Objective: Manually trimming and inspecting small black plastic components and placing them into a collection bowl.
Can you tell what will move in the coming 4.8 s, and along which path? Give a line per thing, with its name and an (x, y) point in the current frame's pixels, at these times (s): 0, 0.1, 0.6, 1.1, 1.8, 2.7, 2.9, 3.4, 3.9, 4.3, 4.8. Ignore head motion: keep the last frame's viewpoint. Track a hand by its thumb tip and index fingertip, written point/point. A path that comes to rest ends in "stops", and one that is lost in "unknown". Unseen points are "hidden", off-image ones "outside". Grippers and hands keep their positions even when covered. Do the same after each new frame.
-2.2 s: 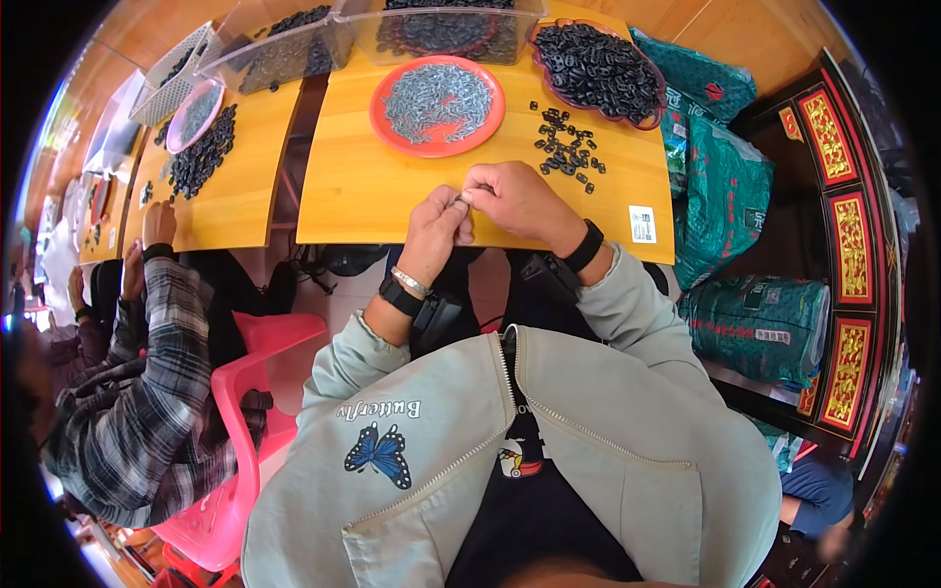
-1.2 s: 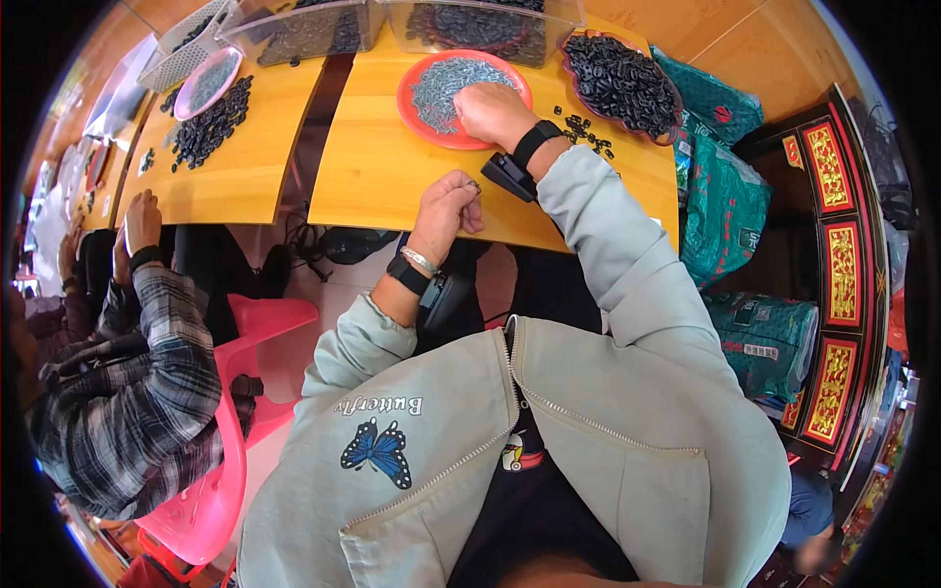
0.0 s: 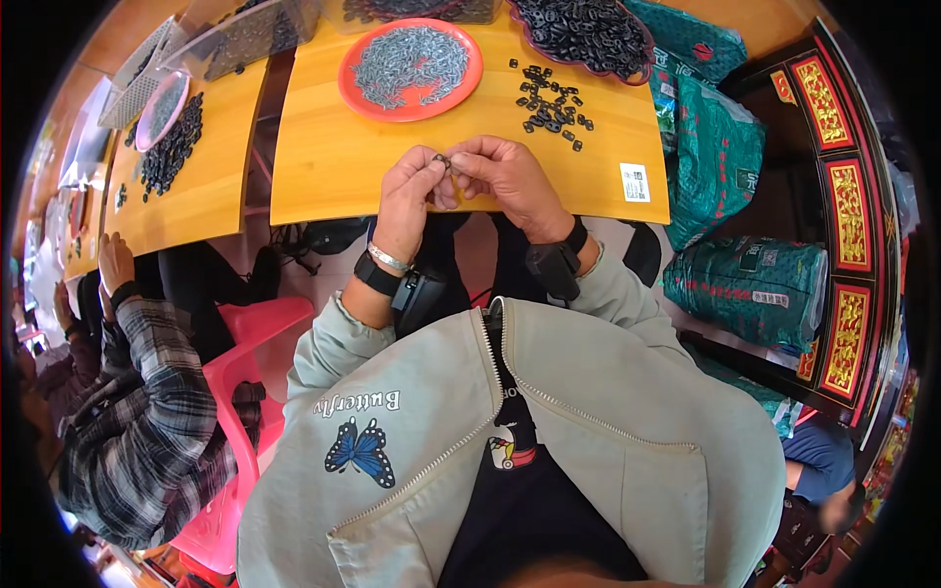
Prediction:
small black plastic insert: (441, 159) (439, 159) (438, 160) (439, 161) (442, 167) (438, 166) (436, 165) (437, 166) (437, 164) (439, 164) (455, 172)
black oval plastic shell: hidden hidden hidden hidden hidden hidden hidden hidden (532, 120) (494, 149) (477, 168)
left hand: (438, 161)/(442, 175) (436, 162)/(440, 175) (437, 165)/(438, 178) (436, 167)/(438, 181) (440, 172)/(445, 187) (433, 168)/(440, 178) (433, 167)/(439, 177) (433, 167)/(439, 178) (433, 166)/(438, 177) (434, 167)/(448, 167) (451, 176)/(467, 169)
right hand: (460, 157)/(450, 159) (464, 155)/(456, 157) (457, 157)/(449, 159) (456, 160)/(448, 160) (453, 168)/(451, 170) (559, 131)/(561, 124) (562, 123)/(565, 121) (559, 119)/(562, 114) (546, 123)/(530, 122) (505, 150)/(493, 148) (482, 173)/(477, 163)

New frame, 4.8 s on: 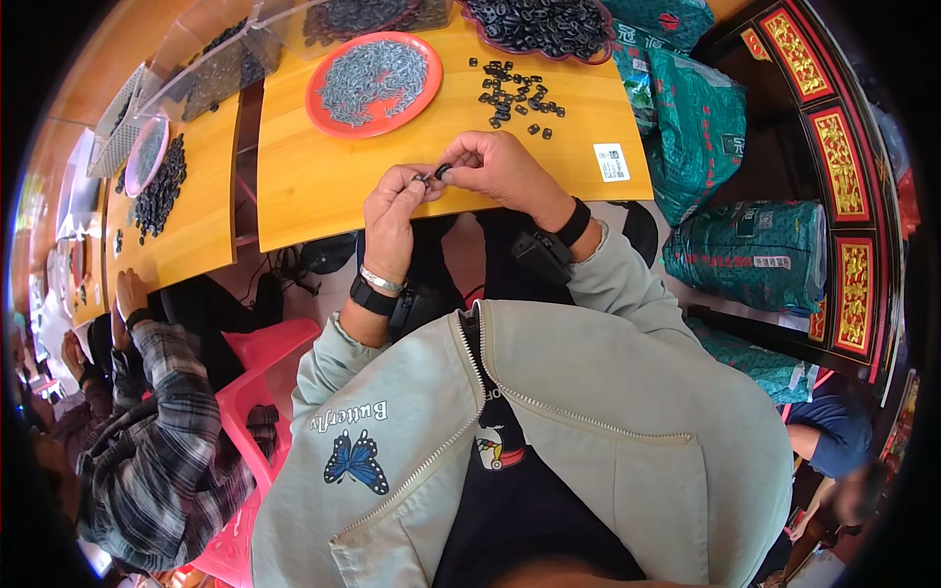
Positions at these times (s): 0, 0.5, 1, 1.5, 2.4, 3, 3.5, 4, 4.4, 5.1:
small black plastic insert: (421, 178) (422, 179) (420, 176) (421, 177) (422, 182) (423, 186) (427, 187) (432, 188) stops
black oval plastic shell: (443, 171) (452, 161) (440, 162) (432, 165) (421, 172) (428, 174) (433, 182) stops
left hand: (417, 182)/(432, 173) (414, 181)/(428, 182) (416, 178)/(426, 188) (418, 179)/(425, 190) (415, 180)/(426, 191) (412, 178)/(425, 190) (417, 181)/(429, 193) (421, 183)/(432, 190) (423, 184)/(432, 194) (426, 186)/(431, 201)
right hand: (448, 174)/(443, 166) (454, 167)/(450, 157) (453, 162)/(445, 156) (445, 164)/(438, 158) (427, 191)/(423, 172) (433, 192)/(430, 172) (436, 199)/(426, 175) (441, 196)/(431, 164) (448, 182)/(429, 168) (450, 181)/(431, 170)

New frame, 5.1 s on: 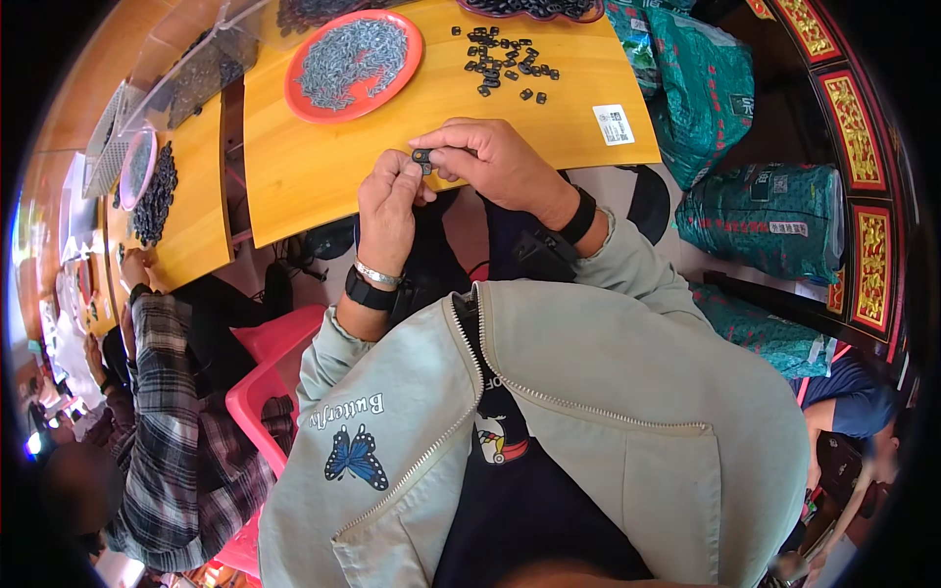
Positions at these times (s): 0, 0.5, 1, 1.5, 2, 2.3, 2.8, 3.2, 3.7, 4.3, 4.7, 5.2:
black oval plastic shell: (422, 156) (421, 159) (423, 160) (422, 164) (415, 174) (424, 172) (431, 171) (432, 167) (437, 166) (446, 182) stops
left hand: (413, 164)/(419, 179) (412, 165)/(419, 180) (408, 163)/(415, 177) (405, 167)/(412, 167) (398, 180)/(406, 179) (401, 172)/(414, 177) (413, 164)/(426, 181) (411, 165)/(425, 171) (419, 167)/(434, 183) (423, 166)/(443, 180) (423, 166)/(444, 171) (423, 177)/(438, 174)
right hand: (438, 156)/(416, 147) (427, 180)/(415, 151) (429, 180)/(417, 150) (428, 182)/(414, 150) (420, 192)/(408, 156) (425, 189)/(413, 154) (437, 184)/(419, 149) (434, 182)/(420, 148) (442, 180)/(422, 153) (452, 197)/(422, 163) (452, 190)/(424, 159) (453, 188)/(423, 168)

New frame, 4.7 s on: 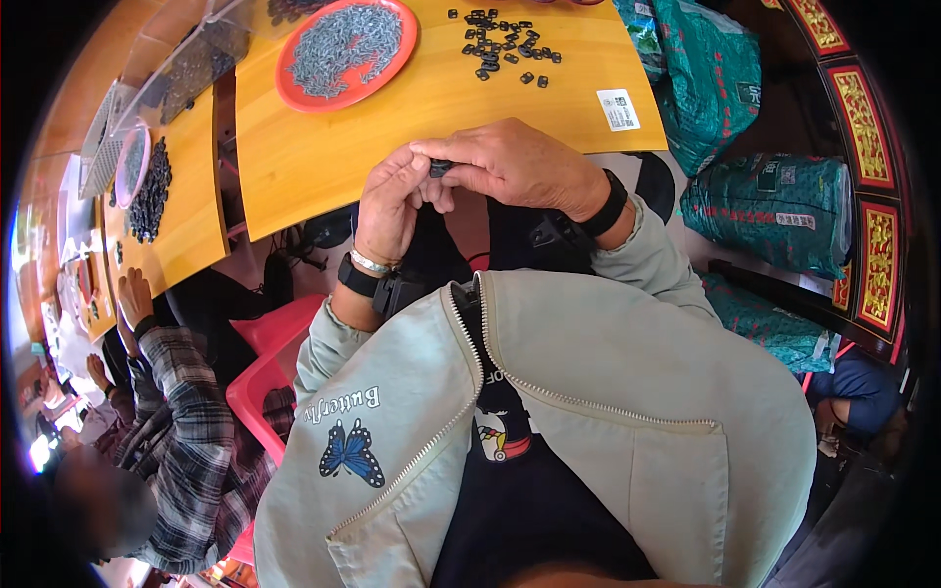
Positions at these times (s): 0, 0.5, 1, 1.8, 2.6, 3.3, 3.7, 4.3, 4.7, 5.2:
black oval plastic shell: (440, 168) (440, 171) (418, 156) (412, 154) (422, 152) (424, 153) (426, 162) (426, 170) (423, 161) (431, 164)
left hand: (419, 156)/(442, 160) (420, 167)/(436, 164) (407, 159)/(417, 166) (402, 155)/(409, 165) (408, 154)/(420, 164) (411, 158)/(421, 174) (412, 168)/(421, 172) (410, 167)/(421, 183) (405, 161)/(420, 174) (414, 165)/(431, 176)
right hand: (449, 181)/(420, 149) (451, 178)/(419, 158) (432, 164)/(415, 158) (425, 157)/(427, 177) (435, 158)/(442, 166) (431, 168)/(437, 166) (428, 184)/(439, 180) (430, 190)/(426, 165) (426, 180)/(421, 153) (430, 184)/(425, 157)

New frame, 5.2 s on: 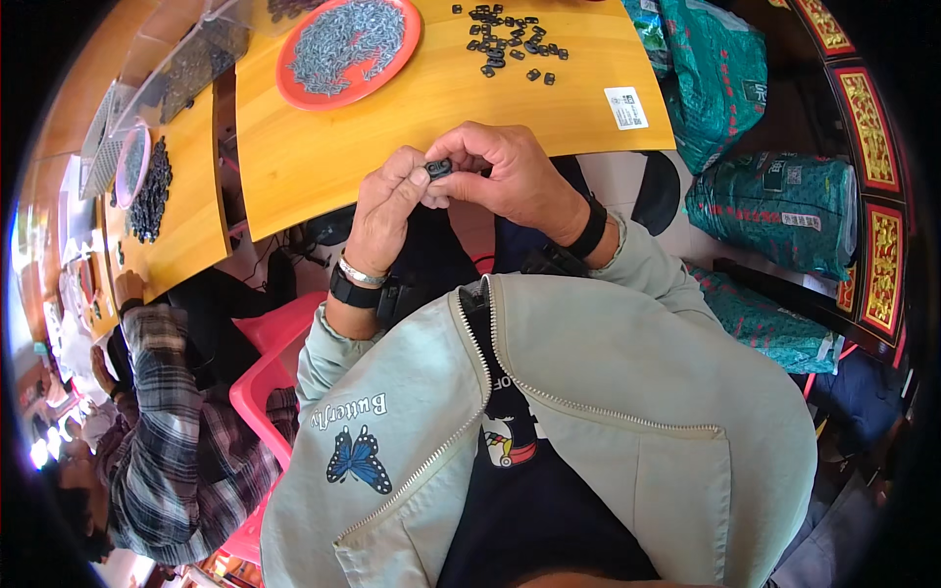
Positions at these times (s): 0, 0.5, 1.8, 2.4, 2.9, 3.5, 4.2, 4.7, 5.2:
small black plastic insert: hidden hidden hidden hidden (445, 70) (393, 144) (392, 143) (379, 143) (365, 143)
left hand: (421, 169)/(437, 179) (429, 168)/(444, 180) (413, 153)/(425, 169) (416, 154)/(429, 168) (414, 155)/(429, 164) (398, 151)/(402, 160) (392, 150)/(398, 160) (377, 148)/(384, 160) (360, 146)/(369, 155)
right hand: (437, 188)/(432, 160) (447, 185)/(442, 162) (485, 24)/(489, 20) (489, 23)/(493, 25) (445, 63)/(458, 76) (396, 149)/(408, 149) (396, 143)/(405, 139) (387, 138)/(393, 145) (380, 141)/(386, 149)

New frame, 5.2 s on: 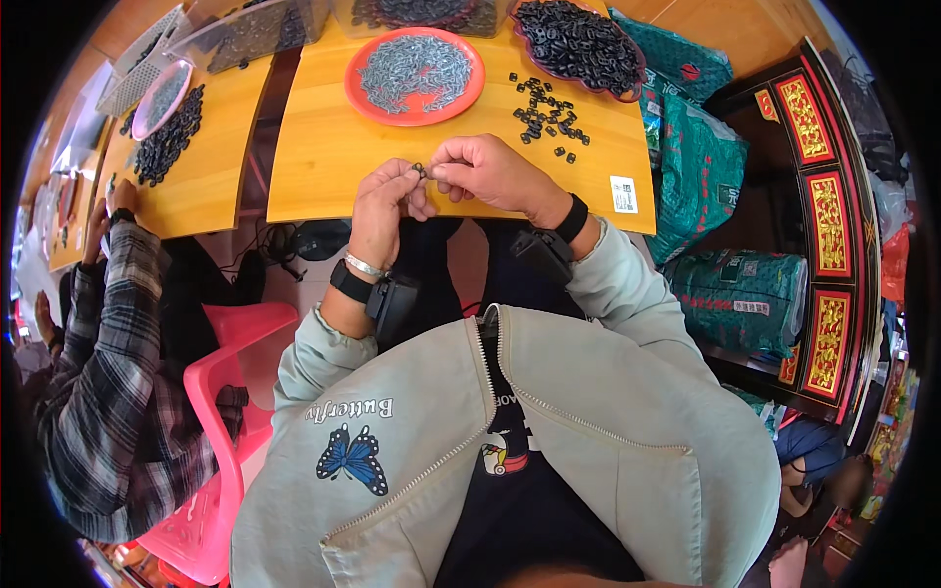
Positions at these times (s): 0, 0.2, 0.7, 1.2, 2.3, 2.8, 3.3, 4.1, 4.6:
small black plastic insert: (419, 169) (418, 168) (418, 168) (415, 167) (387, 160) (386, 160) (383, 160) (379, 159) hidden
left hand: (413, 170)/(418, 181) (410, 171)/(416, 181) (415, 172)/(417, 186) (411, 171)/(415, 180) (380, 159)/(385, 164) (379, 158)/(384, 165) unknown
right hand: (436, 172)/(436, 181) (431, 166)/(434, 177) (428, 170)/(434, 178) (424, 170)/(430, 172) (421, 90)/(424, 90) (422, 80)/(426, 81) (426, 75)/(435, 79) (406, 92)/(405, 91) (416, 91)/(420, 91)

